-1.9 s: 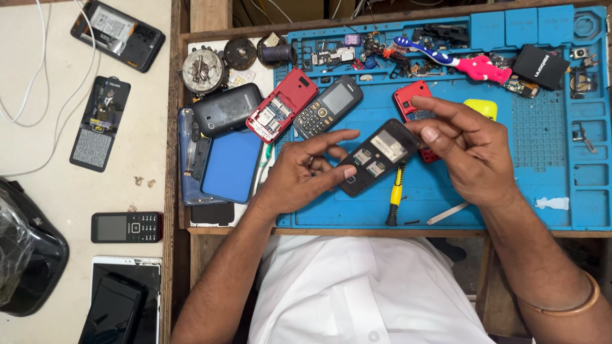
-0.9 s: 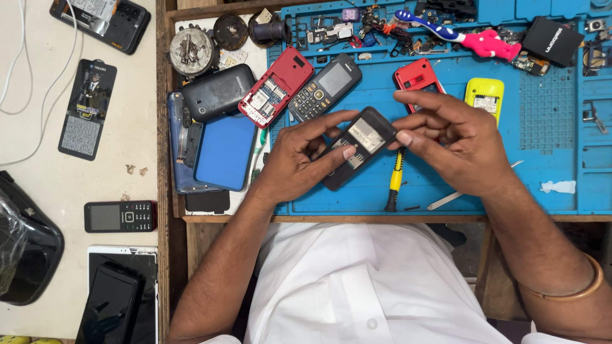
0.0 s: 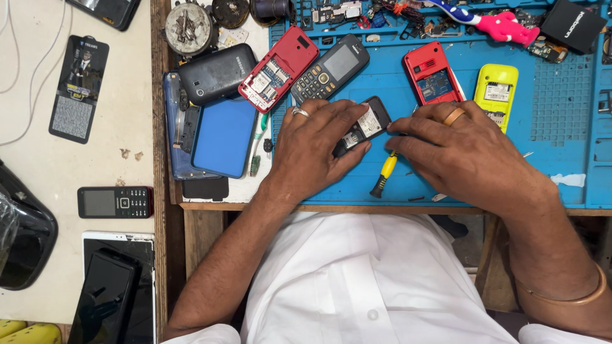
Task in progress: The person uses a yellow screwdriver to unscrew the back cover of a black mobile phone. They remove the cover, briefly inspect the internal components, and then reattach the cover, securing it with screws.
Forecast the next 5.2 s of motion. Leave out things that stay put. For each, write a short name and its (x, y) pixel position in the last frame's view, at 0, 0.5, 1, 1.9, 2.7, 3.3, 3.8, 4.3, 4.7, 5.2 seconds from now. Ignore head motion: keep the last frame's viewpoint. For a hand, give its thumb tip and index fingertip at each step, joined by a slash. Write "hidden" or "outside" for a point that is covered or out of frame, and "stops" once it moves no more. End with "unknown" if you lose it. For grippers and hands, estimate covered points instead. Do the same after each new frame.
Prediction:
yellow and black screwdriver: (389, 165) (432, 136) (437, 96) (428, 110) stops
right hand: (405, 160)/(391, 144) (432, 143)/(417, 124) (419, 119)/(471, 57) (424, 121)/(450, 83) (413, 130)/(445, 96) (430, 127)/(469, 95) (420, 118)/(463, 94) stops

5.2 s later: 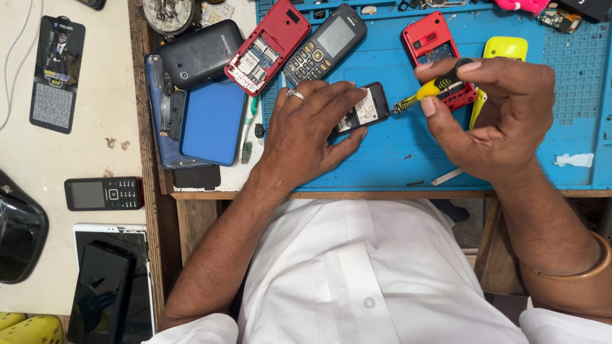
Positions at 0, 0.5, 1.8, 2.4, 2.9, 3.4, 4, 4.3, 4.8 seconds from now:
yellow and black screwdriver: (429, 89) (429, 87) (433, 83) (429, 95) (428, 101) (427, 108) (427, 99) (425, 104) (423, 109)
right hand: (424, 99)/(469, 70) (424, 101)/(476, 67) (434, 93)/(484, 55) (424, 100)/(473, 65) (424, 111)/(472, 80) (431, 115)/(467, 93) (432, 101)/(463, 76) (427, 106)/(447, 74) (413, 114)/(452, 84)

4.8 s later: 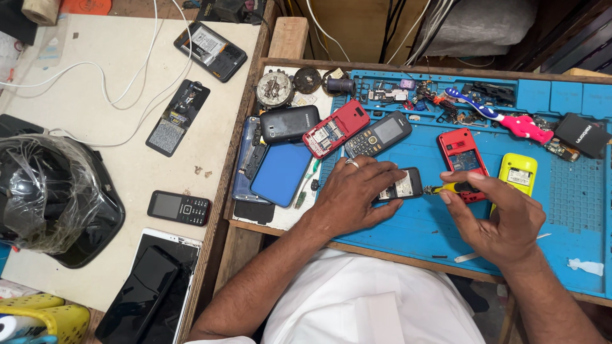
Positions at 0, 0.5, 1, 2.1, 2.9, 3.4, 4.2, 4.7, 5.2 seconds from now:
right hand: (443, 193)/(471, 173) (437, 193)/(456, 172) (438, 193)/(466, 177) (436, 189)/(470, 174) (438, 187)/(467, 175) (435, 190)/(456, 170) (431, 193)/(466, 176) (437, 191)/(454, 175) (432, 194)/(457, 176)

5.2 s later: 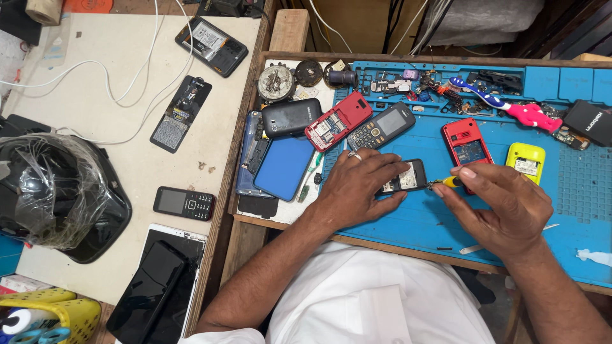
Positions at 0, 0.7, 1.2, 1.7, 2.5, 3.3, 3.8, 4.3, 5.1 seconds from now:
left hand: (403, 197)/(405, 168) (402, 198)/(405, 168) (402, 198)/(406, 169) (403, 199)/(406, 170) (404, 198)/(406, 169) (404, 199)/(408, 167) (405, 196)/(409, 170) (409, 197)/(412, 172) outside
right hand: (439, 188)/(465, 170) (448, 181)/(471, 161) (434, 186)/(462, 163) (433, 186)/(456, 162) (433, 187)/(456, 166) (439, 182)/(469, 151) (435, 181)/(467, 155) stops

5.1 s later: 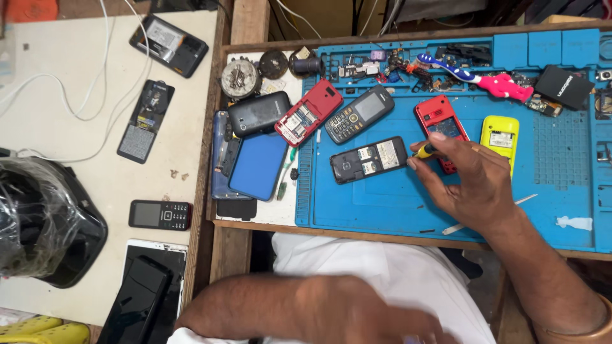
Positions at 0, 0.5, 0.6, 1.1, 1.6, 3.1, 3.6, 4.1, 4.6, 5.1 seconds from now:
yellow and black screwdriver: (426, 151) (429, 146) (429, 145) (428, 147) (426, 146) (420, 150) (421, 148) (425, 142) (434, 138) (439, 129)
left hand: outside (372, 130)/(368, 97) (372, 132)/(364, 95) (335, 125)/(314, 89) (333, 125)/(313, 94) (382, 180)/(375, 148) stops
right hand: (413, 162)/(436, 137) (417, 158)/(440, 131) (417, 158)/(439, 132) (417, 157)/(438, 132) (417, 159)/(437, 130) (409, 162)/(428, 134) (408, 156)/(433, 137) (412, 157)/(441, 121) (419, 153)/(457, 112) (423, 151)/(461, 108)

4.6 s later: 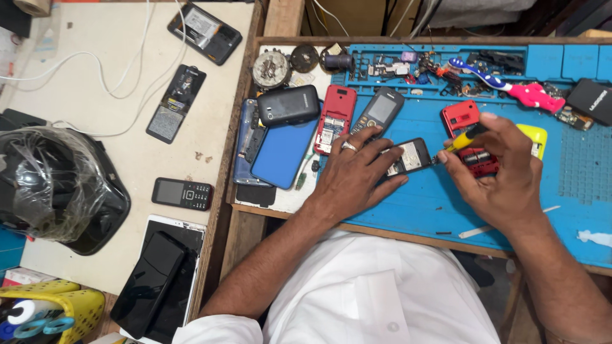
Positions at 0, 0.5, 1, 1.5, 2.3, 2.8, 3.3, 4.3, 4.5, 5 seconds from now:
yellow and black screwdriver: (462, 141) (467, 134) (465, 137) (460, 142) (456, 144) (457, 145) (451, 148) (450, 154) stops
left hand: (403, 182)/(397, 152) (405, 180)/(399, 150) (405, 181)/(401, 150) (406, 183)/(401, 150) (399, 131)/(388, 90) (412, 175)/(406, 137) (405, 184)/(407, 154) stops
right hand: (444, 156)/(488, 116) (448, 155)/(492, 113) (448, 158)/(489, 114) (443, 156)/(481, 121) (439, 161)/(475, 122) (441, 160)/(473, 128) (435, 159)/(464, 133) (435, 169)/(460, 137) (435, 167)/(467, 139) (435, 167)/(466, 139)

